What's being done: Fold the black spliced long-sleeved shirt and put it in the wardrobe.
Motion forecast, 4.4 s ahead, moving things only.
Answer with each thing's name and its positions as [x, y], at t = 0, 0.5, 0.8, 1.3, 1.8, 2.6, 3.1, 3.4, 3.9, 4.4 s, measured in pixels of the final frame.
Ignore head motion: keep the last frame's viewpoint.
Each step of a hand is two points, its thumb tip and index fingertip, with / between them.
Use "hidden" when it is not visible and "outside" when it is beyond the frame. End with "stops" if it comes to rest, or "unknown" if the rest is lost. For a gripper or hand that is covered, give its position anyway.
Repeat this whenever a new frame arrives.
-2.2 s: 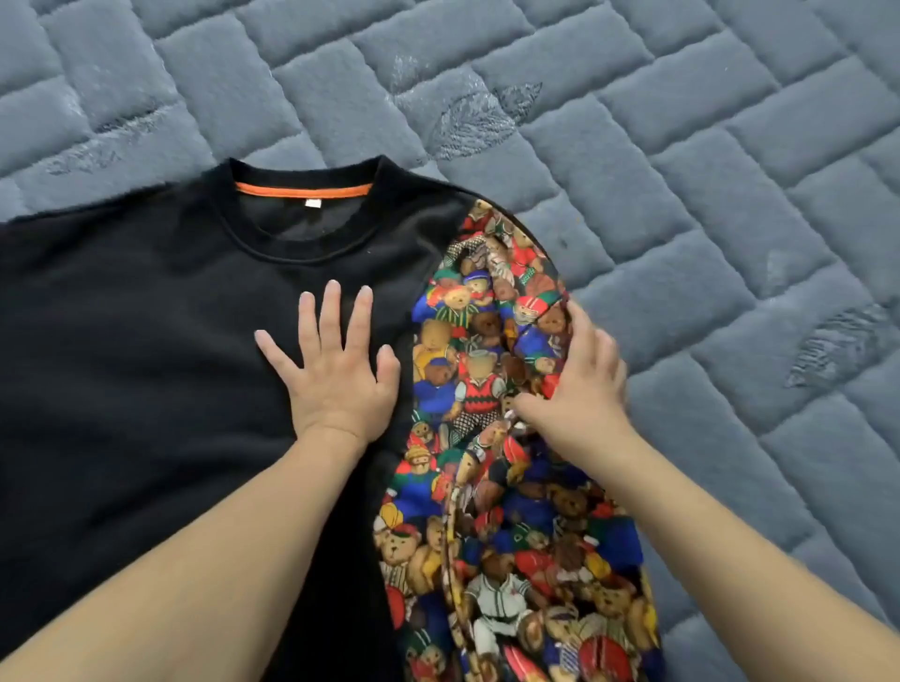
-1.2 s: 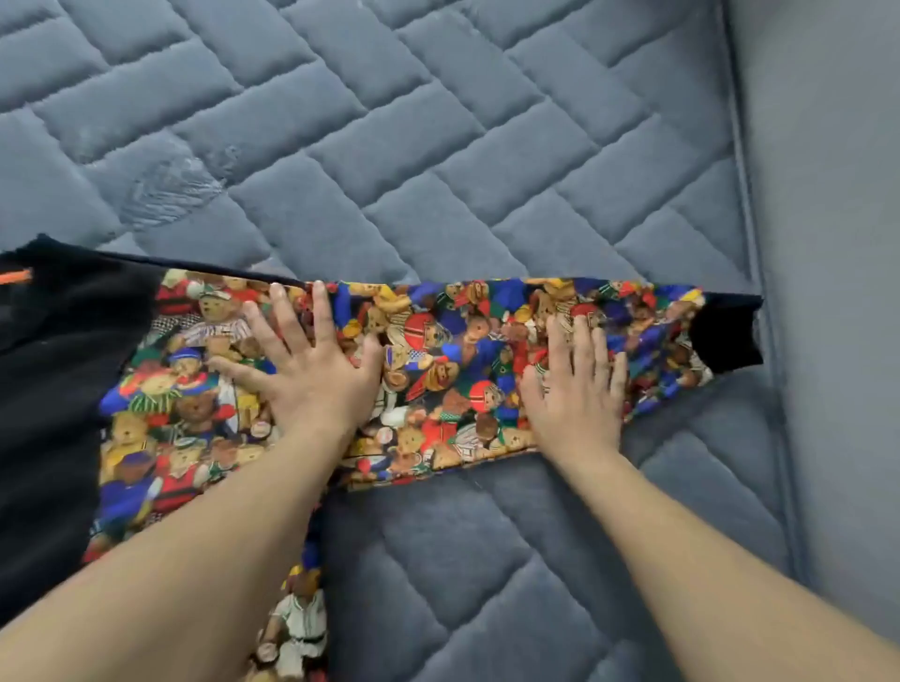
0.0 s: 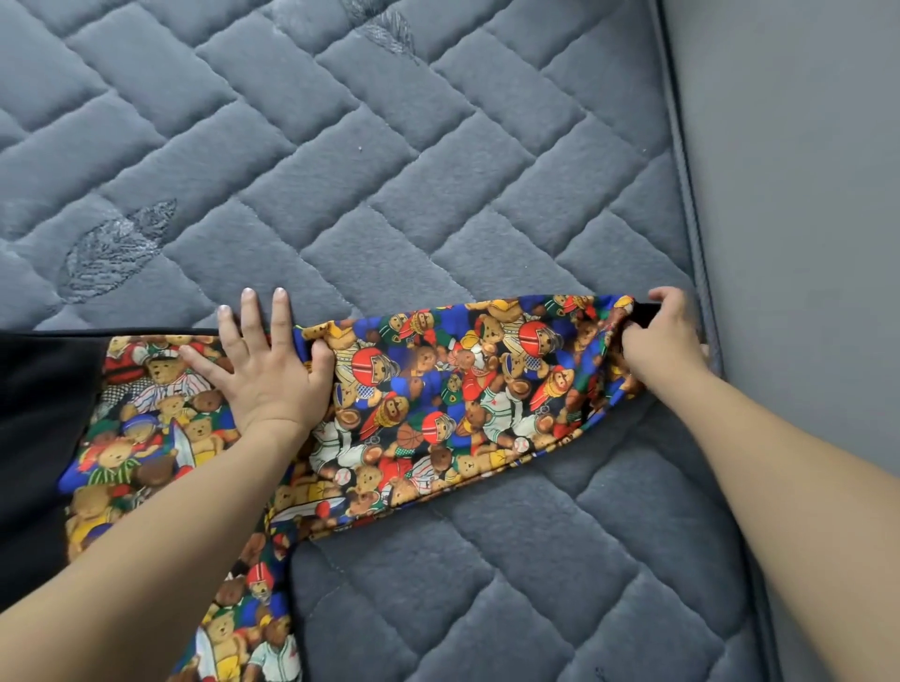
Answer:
black long-sleeved shirt with teddy-bear panel: [105, 492] [112, 494] [112, 494] [112, 494] [112, 494] [112, 494] [83, 592] [33, 658] outside outside
left hand: [316, 341]/[275, 298] [316, 341]/[276, 299] [319, 341]/[279, 300] [245, 401]/[238, 337] outside outside outside outside outside outside
right hand: [631, 322]/[650, 294] [485, 364]/[510, 309] [541, 343]/[582, 301] [346, 433]/[401, 380] [107, 371]/[144, 308] [22, 495]/[77, 385] outside outside outside outside

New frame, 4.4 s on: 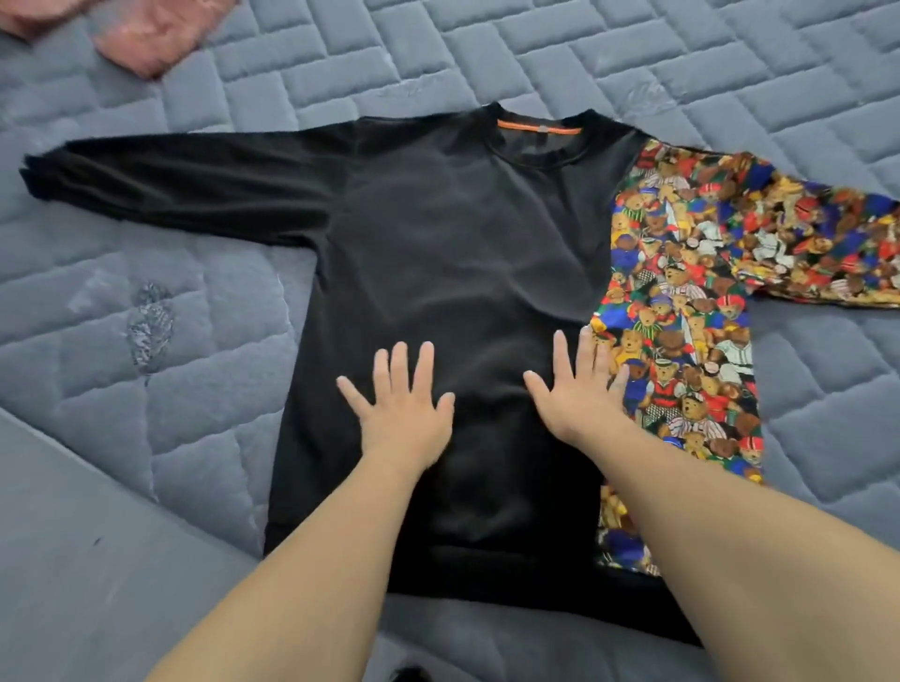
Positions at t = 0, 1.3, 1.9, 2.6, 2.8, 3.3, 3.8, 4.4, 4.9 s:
black long-sleeved shirt with teddy-bear panel: [506, 337] [519, 237] [500, 297] [509, 294] [541, 300] stops
left hand: [446, 390]/[421, 341] [493, 115]/[485, 115] [478, 208]/[479, 204] [497, 157]/[467, 136] [524, 157]/[502, 133] [522, 164]/[502, 136] [525, 161]/[504, 135] [403, 149]/[398, 121] [404, 149]/[398, 121]
right hand: [530, 371]/[561, 334] [588, 122]/[597, 126] [599, 179]/[613, 196] [577, 179]/[603, 159] [585, 169]/[608, 150] [680, 165]/[723, 148] [633, 162]/[663, 147] [475, 180]/[511, 163] [475, 177]/[510, 158]

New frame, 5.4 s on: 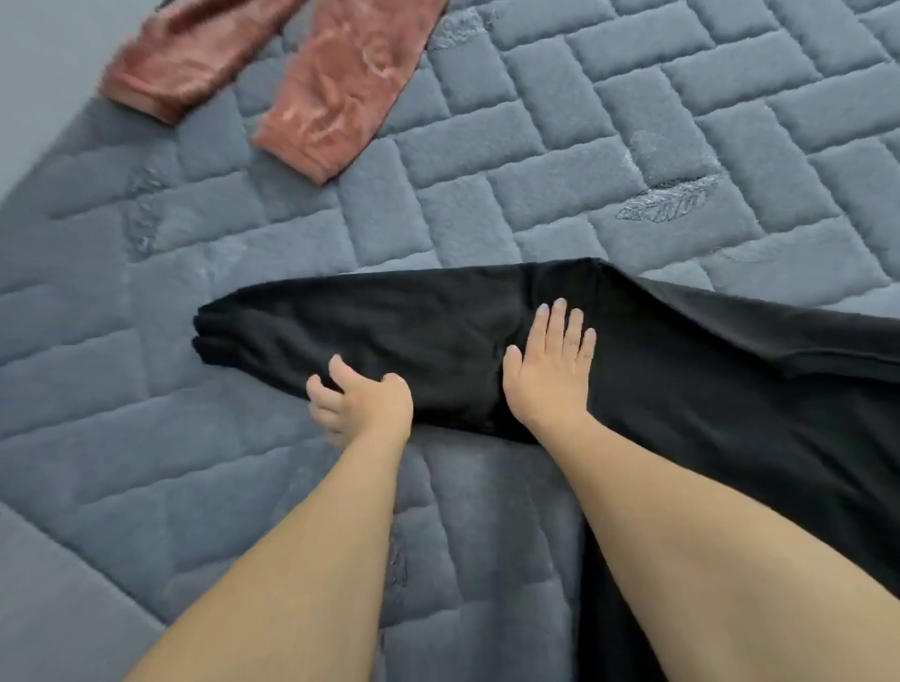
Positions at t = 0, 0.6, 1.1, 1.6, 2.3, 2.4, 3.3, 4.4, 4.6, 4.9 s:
black long-sleeved shirt with teddy-bear panel: [689, 422] [797, 491] [860, 607] [873, 540] outside outside outside outside outside [799, 497]
left hand: [380, 380]/[334, 357] [384, 292]/[356, 273] outside outside outside/[872, 313] outside/[882, 310] outside outside outside [818, 338]/[746, 312]
right hand: [516, 349]/[550, 309] [645, 406]/[636, 369] outside outside outside outside outside outside outside outside

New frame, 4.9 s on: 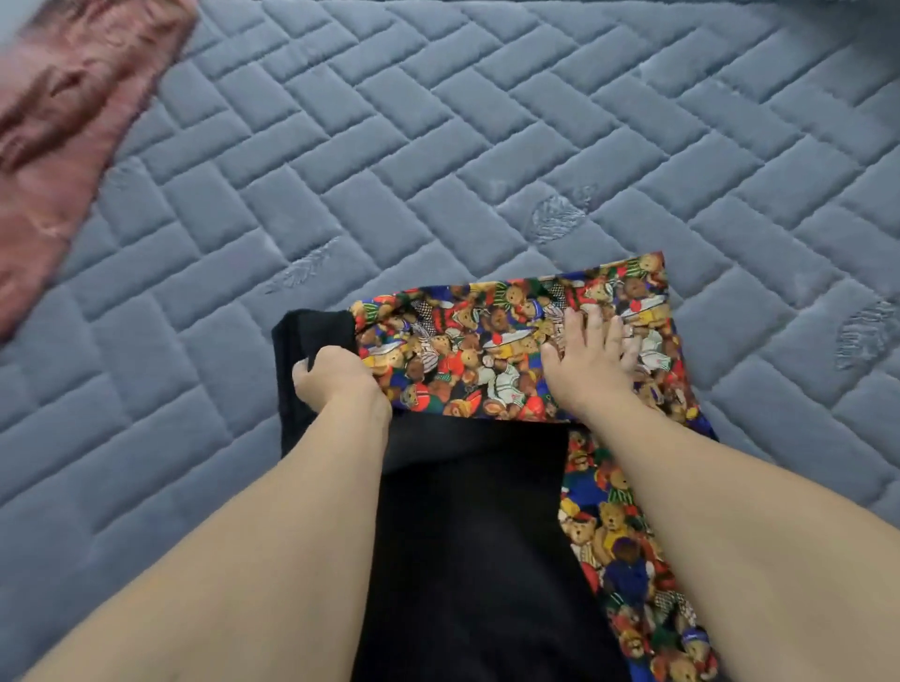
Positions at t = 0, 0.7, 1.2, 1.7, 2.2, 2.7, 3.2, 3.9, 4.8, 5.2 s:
black long-sleeved shirt with teddy-bear panel: [485, 471] [497, 495] [497, 495] [497, 495] [497, 495] [497, 495] [494, 494] [488, 476] [500, 431] [492, 449]
left hand: [331, 361]/[301, 354] [485, 391]/[472, 303] [460, 401]/[470, 311] [463, 397]/[470, 307] [439, 483]/[414, 434] outside/[480, 681] outside outside [270, 366]/[263, 352] [344, 320]/[318, 319]
right hand: [549, 341]/[572, 307] [575, 311]/[613, 276] [582, 314]/[620, 281] [585, 310]/[617, 277] [594, 495]/[606, 438] outside/[585, 656] outside outside [654, 326]/[654, 318] [605, 296]/[609, 290]

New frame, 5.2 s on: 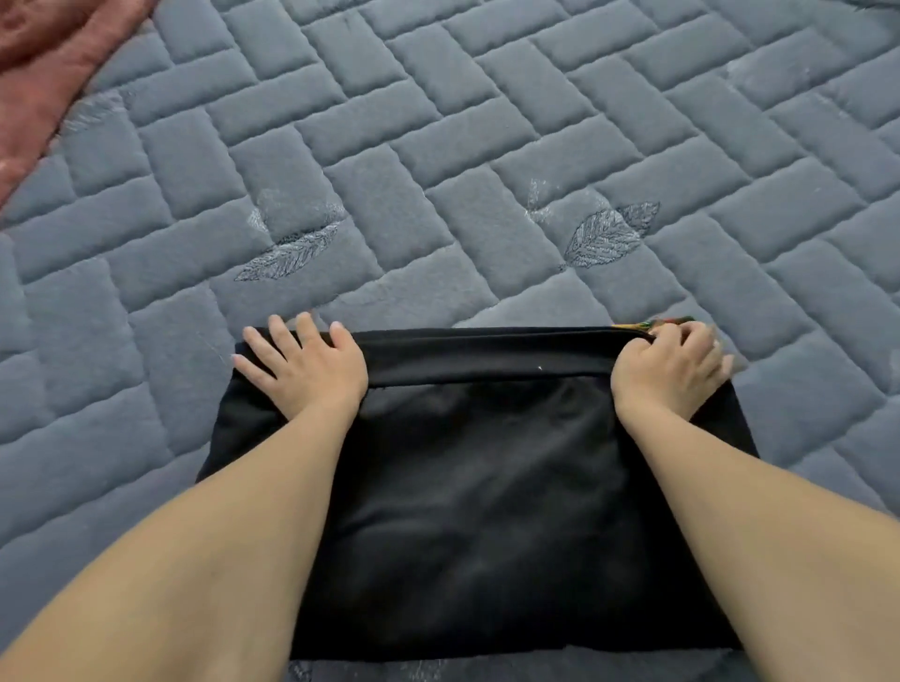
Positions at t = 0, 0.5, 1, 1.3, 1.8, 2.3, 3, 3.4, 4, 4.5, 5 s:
black long-sleeved shirt with teddy-bear panel: [485, 485] [480, 523] [494, 474] [519, 463] [482, 495] [477, 496] outside outside [345, 484] [317, 497] [362, 494]
left hand: [333, 329]/[303, 320] [343, 338]/[308, 328] [363, 326]/[326, 304] [270, 457]/[219, 429] [234, 485]/[248, 487] [241, 511]/[248, 496] unknown
right hand: [656, 348]/[659, 339] [634, 347]/[644, 339] [636, 337]/[654, 320] [413, 406]/[446, 348] [264, 381]/[305, 330] [266, 379]/[303, 323] outside unknown

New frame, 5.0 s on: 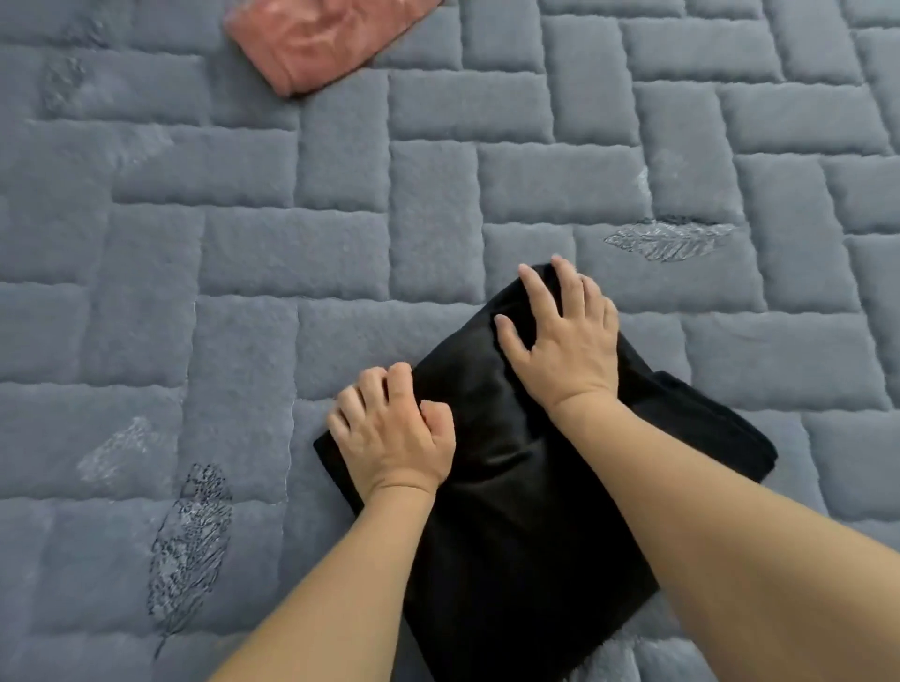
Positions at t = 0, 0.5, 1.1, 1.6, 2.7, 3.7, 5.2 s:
black long-sleeved shirt with teddy-bear panel: [534, 485] [532, 498] [544, 496] [550, 496] hidden hidden hidden
left hand: [422, 405]/[402, 385] [434, 397]/[405, 389] [390, 388]/[380, 419] [396, 391]/[382, 421] unknown
right hand: [502, 318]/[529, 269] [498, 310]/[521, 308] [541, 295]/[561, 320] [540, 288]/[555, 304] unknown

